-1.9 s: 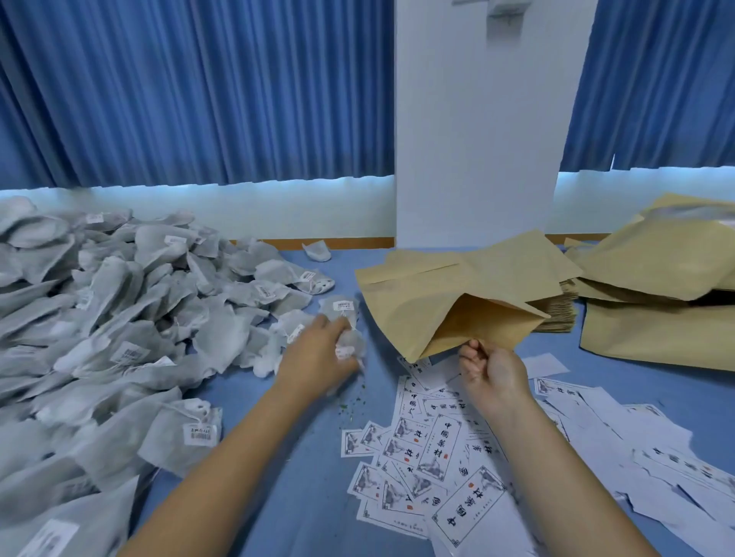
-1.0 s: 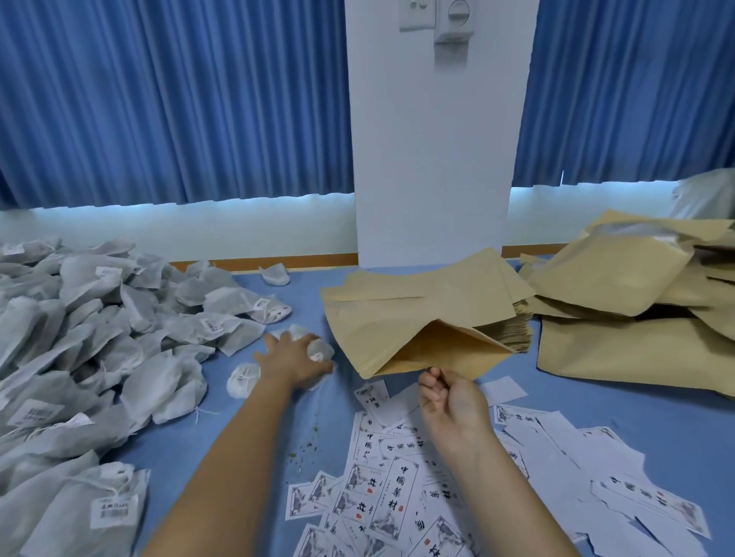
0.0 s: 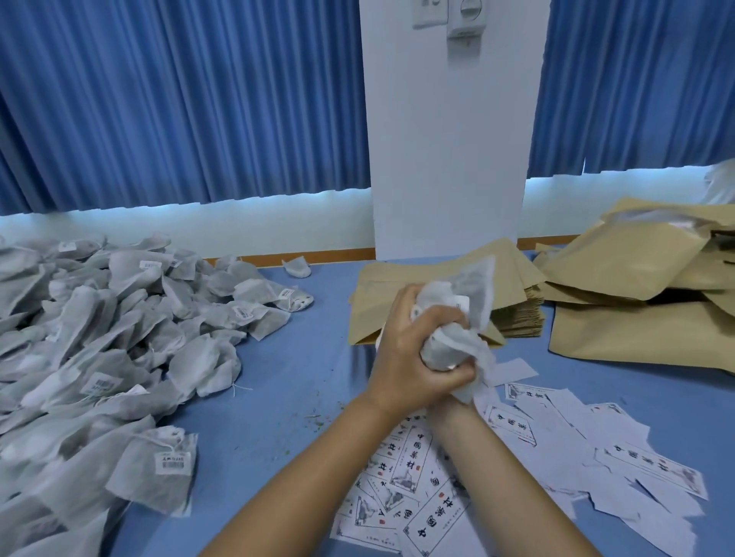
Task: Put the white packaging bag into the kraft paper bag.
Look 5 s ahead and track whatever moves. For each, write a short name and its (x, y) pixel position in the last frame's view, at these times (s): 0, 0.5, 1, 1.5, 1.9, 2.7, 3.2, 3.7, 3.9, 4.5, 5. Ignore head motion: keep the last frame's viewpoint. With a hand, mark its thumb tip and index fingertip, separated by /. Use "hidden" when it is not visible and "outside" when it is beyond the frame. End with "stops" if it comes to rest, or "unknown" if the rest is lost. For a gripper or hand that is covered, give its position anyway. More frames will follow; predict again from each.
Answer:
kraft paper bag: (456, 309) (464, 310) (454, 315) (430, 316) (428, 316) (444, 299) (412, 298) (360, 316) (363, 329) (390, 308) (392, 308)
bunch of white sachets: (451, 327) (432, 344) (425, 361) (426, 373) (417, 389) (392, 338) (402, 369) (397, 342) (395, 332) (390, 299) (392, 300)
white sachet with barcode tag: hidden hidden hidden hidden hidden hidden hidden hidden (202, 364) (218, 360) (286, 367)
white sachet: hidden hidden hidden hidden hidden hidden hidden hidden (229, 366) (239, 366) (310, 371)
left hand: (469, 354)/(463, 321) (440, 389)/(447, 342) (426, 408)/(441, 356) (431, 421)/(441, 378) (423, 424)/(432, 386) (404, 312)/(394, 313) (409, 357)/(400, 357) (352, 306)/(348, 304) (379, 318)/(366, 306) (259, 381)/(234, 362) (294, 358)/(296, 348)

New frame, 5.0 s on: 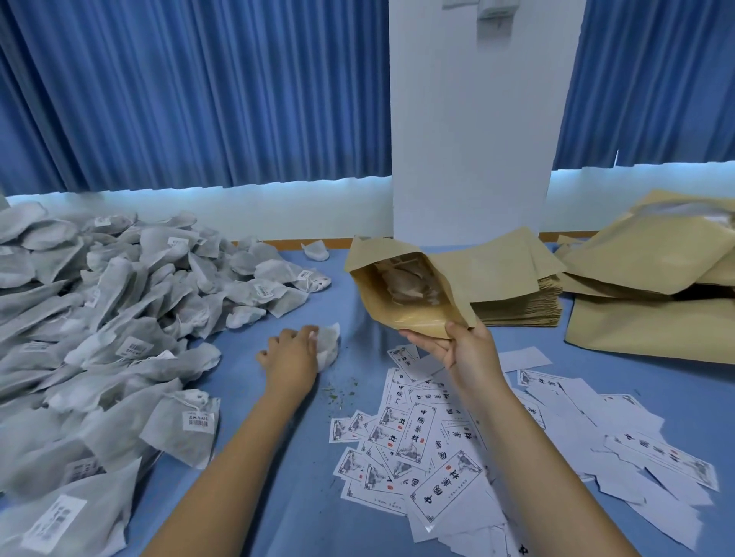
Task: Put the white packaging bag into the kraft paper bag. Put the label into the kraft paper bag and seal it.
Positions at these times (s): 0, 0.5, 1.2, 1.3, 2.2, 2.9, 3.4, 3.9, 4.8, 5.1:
kraft paper bag: (408, 289) (413, 287) (434, 276) (433, 276) (371, 305) (380, 329) (376, 269) (382, 315) stops
white sachet with barcode tag: (303, 341) (407, 320) (435, 278) (436, 278) hidden hidden hidden hidden hidden hidden
left hand: (311, 334)/(313, 326) (374, 286)/(386, 272) (451, 382)/(440, 369) (442, 432)/(403, 403) (393, 306)/(382, 302) (454, 374)/(443, 383) (369, 339)/(372, 341) (375, 350)/(374, 350) (366, 345)/(367, 351) (373, 347)/(369, 360)
right hand: (445, 324)/(439, 297) (433, 335)/(424, 307) (465, 316)/(457, 293) (467, 315)/(461, 287) (428, 338)/(407, 319) (446, 337)/(434, 331) (411, 347)/(408, 341) (413, 366)/(418, 368) (409, 369)/(412, 369) (405, 363)/(407, 367)

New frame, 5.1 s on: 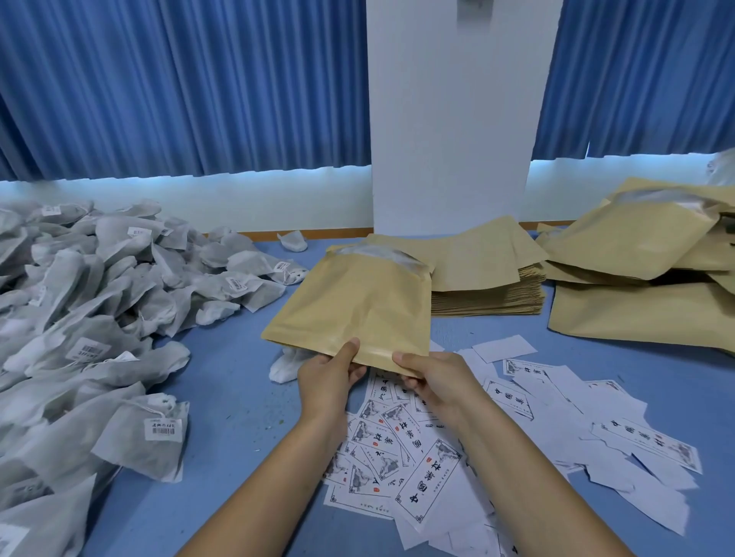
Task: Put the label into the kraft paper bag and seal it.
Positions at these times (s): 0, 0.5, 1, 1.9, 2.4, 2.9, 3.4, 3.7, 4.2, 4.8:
kraft paper bag: (358, 308) (362, 307) (365, 309) (387, 308) (398, 307) (421, 306) (424, 307) (423, 303) (407, 300) (420, 303)
left hand: (355, 342)/(351, 355) (367, 345)/(365, 347) (376, 348)/(374, 348) (359, 346)/(354, 343) (372, 346)/(370, 342) (373, 346)/(382, 359) (375, 342)/(379, 366) (368, 337)/(375, 353) (352, 333)/(360, 350) (400, 314)/(393, 288)
right hand: (389, 357)/(392, 361) (395, 353)/(401, 353) (389, 351)/(396, 349) (391, 348)/(401, 341) (383, 355)/(391, 355) (388, 355)/(393, 357) (388, 354)/(389, 353) (402, 339)/(409, 345) (427, 332)/(432, 330) (515, 347)/(496, 341)

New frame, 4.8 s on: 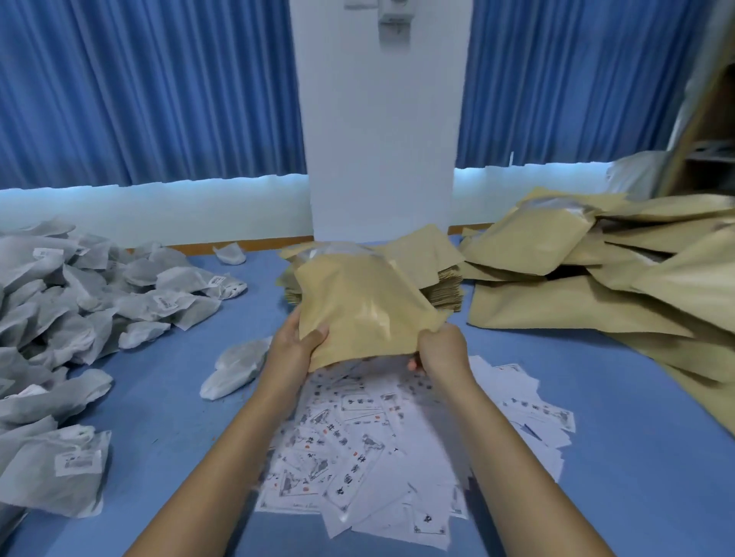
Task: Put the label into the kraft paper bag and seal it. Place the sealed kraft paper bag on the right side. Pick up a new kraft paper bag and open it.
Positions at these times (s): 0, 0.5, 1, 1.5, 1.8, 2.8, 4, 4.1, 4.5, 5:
kraft paper bag: (362, 308) (587, 272) (662, 216) stops
kraft paper bag: (408, 255) (408, 255) (408, 255) (377, 265) (425, 288) (348, 301) (375, 355) (380, 354) (217, 291) (351, 313)
left hand: (326, 321)/(321, 298) (531, 303)/(527, 318) (616, 261)/(603, 244) (399, 300)/(406, 293) (383, 347)/(405, 343) (378, 371)/(384, 357) (300, 321)/(325, 333) (324, 341)/(346, 349) (303, 327)/(330, 308) (378, 359)/(383, 344)
right hand: (431, 342)/(415, 339) (664, 333)/(658, 319) (665, 245)/(650, 239) (449, 332)/(437, 331) (443, 302)/(427, 301) (374, 349)/(370, 336) (432, 332)/(427, 323) (431, 335)/(432, 325) (386, 321)/(369, 332) (389, 348)/(383, 358)

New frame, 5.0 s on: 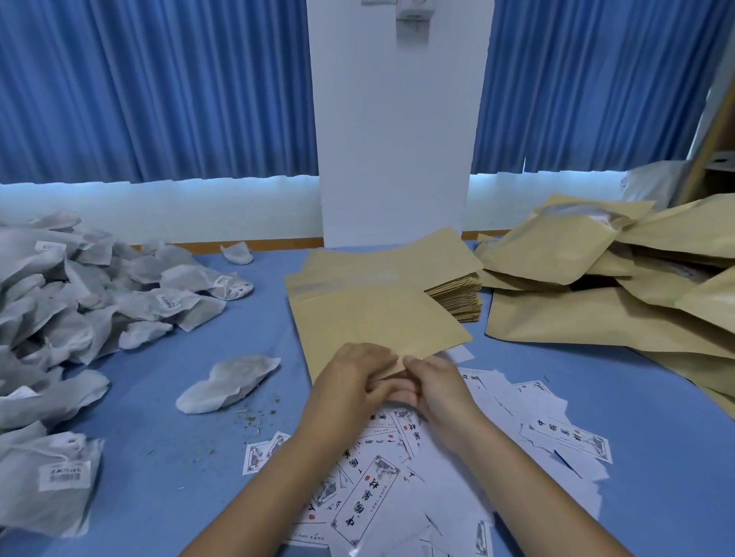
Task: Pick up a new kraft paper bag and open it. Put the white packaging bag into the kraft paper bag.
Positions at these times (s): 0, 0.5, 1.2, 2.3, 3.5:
kraft paper bag: (367, 322) (356, 317) (334, 319) (180, 334) (312, 321)
bunch of white sachets: hidden hidden hidden outside (182, 446)
left hand: (392, 372)/(399, 355) (379, 379)/(379, 369) (312, 350)/(314, 345) (192, 332)/(220, 290) (224, 448)/(190, 391)
right hand: (405, 359)/(399, 370) (385, 369)/(383, 377) (382, 389)/(364, 392) (282, 351)/(273, 342) (350, 366)/(354, 349)

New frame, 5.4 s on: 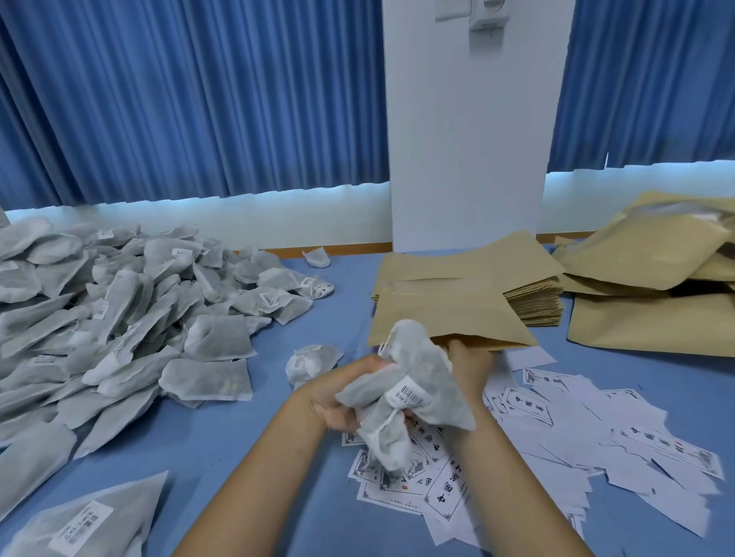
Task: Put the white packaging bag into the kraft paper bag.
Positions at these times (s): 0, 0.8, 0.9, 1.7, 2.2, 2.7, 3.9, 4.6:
kraft paper bag: (448, 314) (393, 293) (392, 289) (369, 305) (395, 310) (410, 286) (351, 337) (353, 333)
bunch of white sachets: (404, 393) (416, 327) (411, 326) (400, 323) (393, 320) hidden hidden hidden
small bunch of white sachets: (311, 365) (311, 365) (311, 365) (311, 365) (326, 384) (401, 351) (354, 348) (362, 335)
left hand: (406, 378)/(397, 394) (397, 308)/(398, 290) (393, 305)/(395, 285) (388, 335)/(399, 328) (354, 396)/(330, 375) (400, 334)/(391, 345) (323, 354)/(326, 327) (344, 361)/(341, 327)
right hand: (447, 345)/(443, 339) (404, 348)/(422, 314) (398, 356)/(420, 311) (394, 341)/(393, 331) (417, 348)/(417, 319) (416, 349)/(421, 330) (392, 401)/(399, 396) (419, 417)/(420, 401)

